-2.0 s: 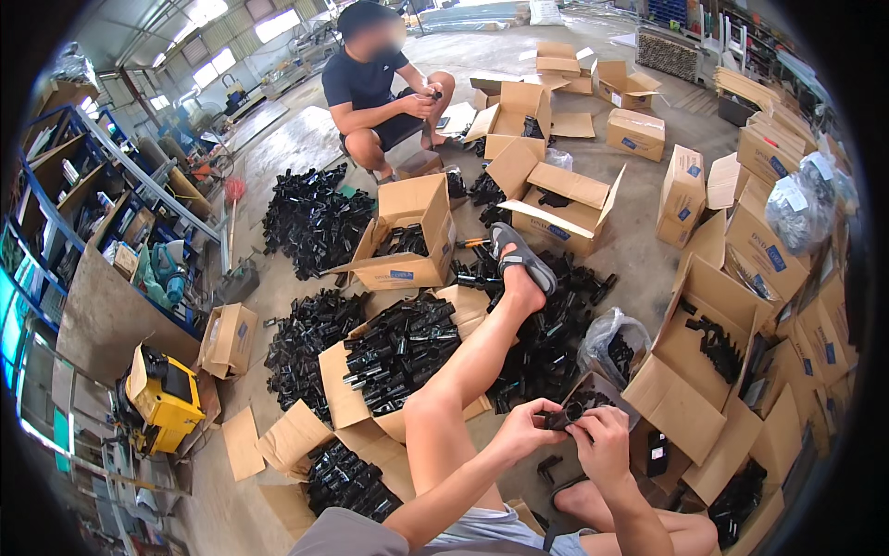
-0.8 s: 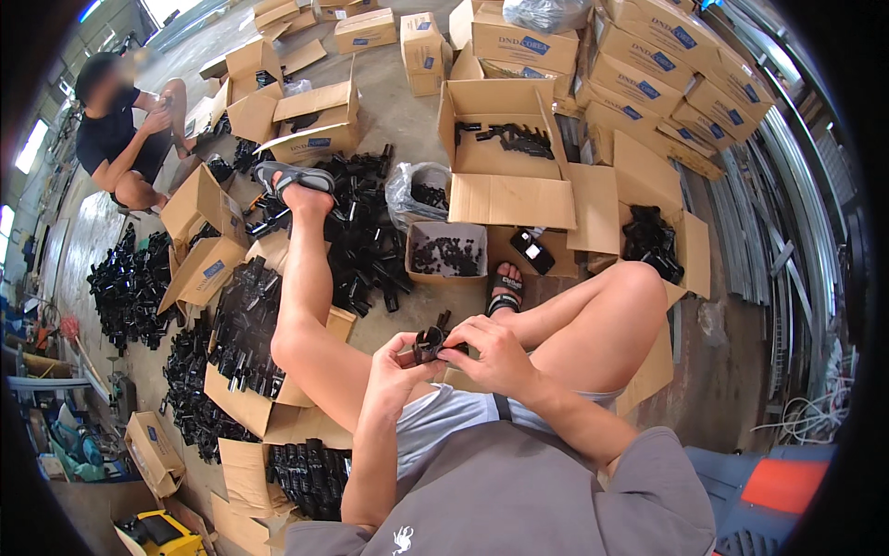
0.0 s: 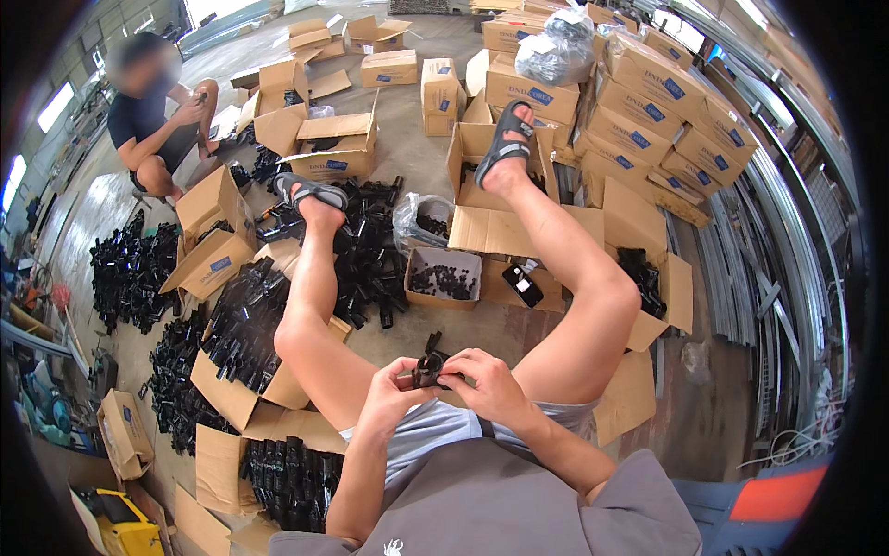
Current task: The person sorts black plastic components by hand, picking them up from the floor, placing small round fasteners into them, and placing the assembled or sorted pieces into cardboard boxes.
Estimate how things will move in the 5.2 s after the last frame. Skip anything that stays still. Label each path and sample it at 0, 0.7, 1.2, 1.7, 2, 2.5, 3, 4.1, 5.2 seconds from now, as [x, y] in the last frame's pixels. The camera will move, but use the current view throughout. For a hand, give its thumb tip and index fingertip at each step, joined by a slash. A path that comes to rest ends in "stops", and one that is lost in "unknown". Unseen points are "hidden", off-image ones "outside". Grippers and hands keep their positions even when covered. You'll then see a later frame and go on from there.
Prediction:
black plastic joint assembly: [429, 370] [417, 335] [435, 301] [433, 276] [424, 276] [410, 293] [371, 278] [393, 281] [426, 271]
left hand: [435, 390]/[428, 367] [423, 352]/[415, 339] [440, 317]/[435, 306] [435, 286]/[429, 273] [428, 285]/[421, 275] [410, 296]/[406, 291] [372, 274]/[370, 275] [411, 288]/[400, 276] [417, 274]/[409, 266]
right hand: [444, 380]/[445, 372] [429, 340]/[432, 333] [446, 308]/[447, 298] [440, 281]/[442, 266] [431, 278]/[432, 262] [420, 290]/[421, 280] [431, 226]/[435, 224] [409, 270]/[408, 264] [445, 277]/[445, 261]

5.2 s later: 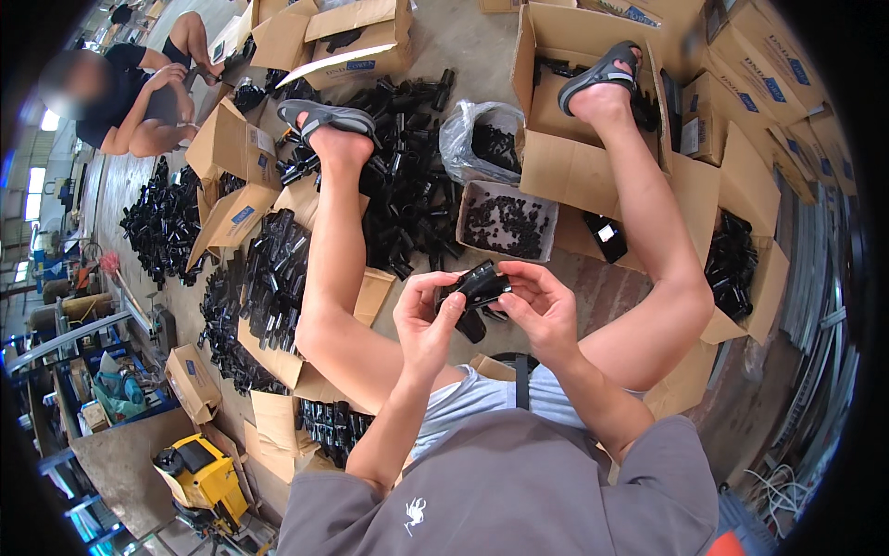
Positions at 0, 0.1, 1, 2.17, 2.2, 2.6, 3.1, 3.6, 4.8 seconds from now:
black plastic joint assembly: [475, 288] [477, 292] [460, 315] [427, 266] [423, 266] [435, 256] stops
small round black fastener: hidden hidden hidden [443, 235] [434, 253] [449, 256] hidden hidden hidden
left hand: [461, 294]/[451, 278] [461, 301]/[452, 284] [444, 305]/[440, 308] [414, 268]/[406, 271] [409, 268]/[399, 269] [430, 271]/[414, 270] [436, 280]/[416, 277] stops
right hand: [502, 300]/[504, 266] [502, 304]/[505, 268] [484, 265]/[482, 264] [447, 246]/[447, 234] [440, 257]/[439, 242] [451, 266]/[453, 251] [454, 268]/[452, 261] stops

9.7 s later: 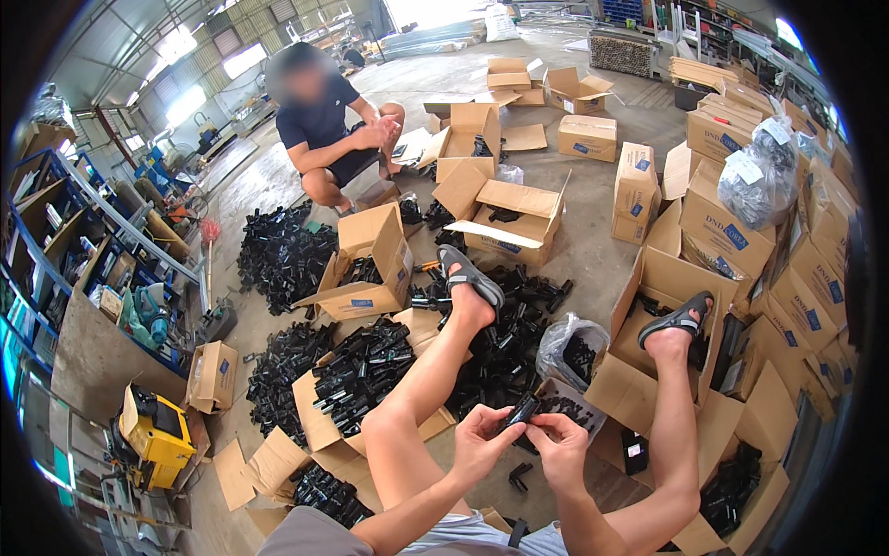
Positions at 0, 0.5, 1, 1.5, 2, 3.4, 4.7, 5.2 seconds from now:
black plastic joint assembly: [522, 413] [520, 412] [523, 412] [528, 417] [530, 422] [529, 420] [582, 475] hidden
left hand: [519, 428]/[508, 418] [515, 425]/[504, 418] [518, 428]/[508, 416] [524, 431]/[514, 418] [526, 438]/[514, 425] [525, 434]/[513, 424] [570, 448]/[573, 428] [517, 432]/[519, 425]
right hand: [528, 427]/[532, 420] [529, 426]/[533, 420] [532, 425]/[536, 418] [534, 429]/[538, 423] [541, 427]/[538, 426] [543, 429]/[541, 427] [584, 475]/[575, 468] [749, 493]/[740, 499]

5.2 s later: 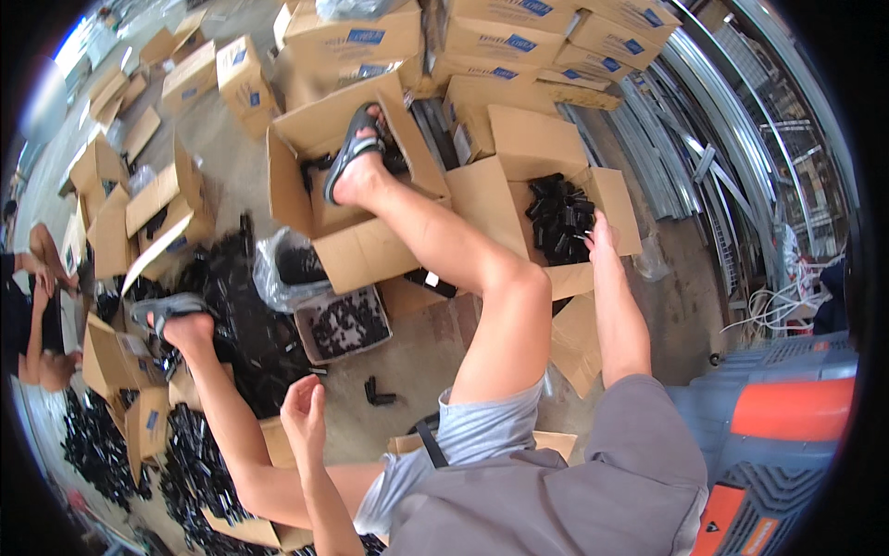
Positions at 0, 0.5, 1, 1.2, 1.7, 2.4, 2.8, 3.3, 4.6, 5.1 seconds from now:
left hand: [319, 387]/[315, 379] [297, 393]/[303, 403] [325, 394]/[322, 390] [326, 396]/[320, 392] [328, 397]/[321, 394] [333, 399]/[325, 394] [332, 397]/[325, 392] [336, 387]/[326, 379] [311, 392]/[309, 391] [345, 405]/[343, 401]
right hand: [597, 209]/[594, 218] [483, 144]/[477, 176] [315, 205]/[327, 208] [387, 123]/[392, 121] [414, 144]/[420, 142] [427, 174]/[442, 167] [445, 203]/[457, 198] [399, 173]/[407, 166] [339, 386]/[346, 379] [360, 386]/[351, 361]

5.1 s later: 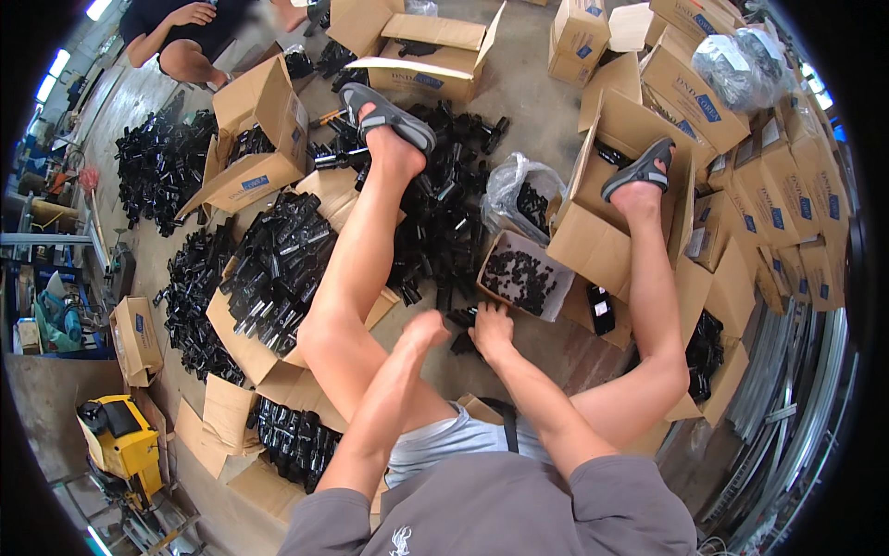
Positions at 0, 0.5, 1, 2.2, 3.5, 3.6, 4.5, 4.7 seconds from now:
bunch of black plastic components: [465, 328] [490, 337] hidden hidden hidden hidden hidden hidden
black plastic joint half: hidden hidden [520, 340] [542, 348] [535, 350] [532, 349] [517, 332] [520, 335]
black plastic joint half: hidden hidden hidden hidden [499, 340] [502, 338] [510, 360] [512, 365]
left hand: [443, 332]/[441, 327] [477, 327]/[464, 330] [496, 368]/[497, 361] [498, 355]/[493, 353] [500, 335]/[501, 328] [499, 334]/[500, 327] [501, 359]/[510, 348] [505, 375]/[518, 359]
right hand: [473, 330]/[486, 306] [510, 336]/[519, 334] [526, 343]/[529, 339] [548, 339]/[540, 342] [545, 353]/[536, 343] [541, 352]/[532, 342] [532, 343]/[522, 337] [532, 347]/[524, 339]

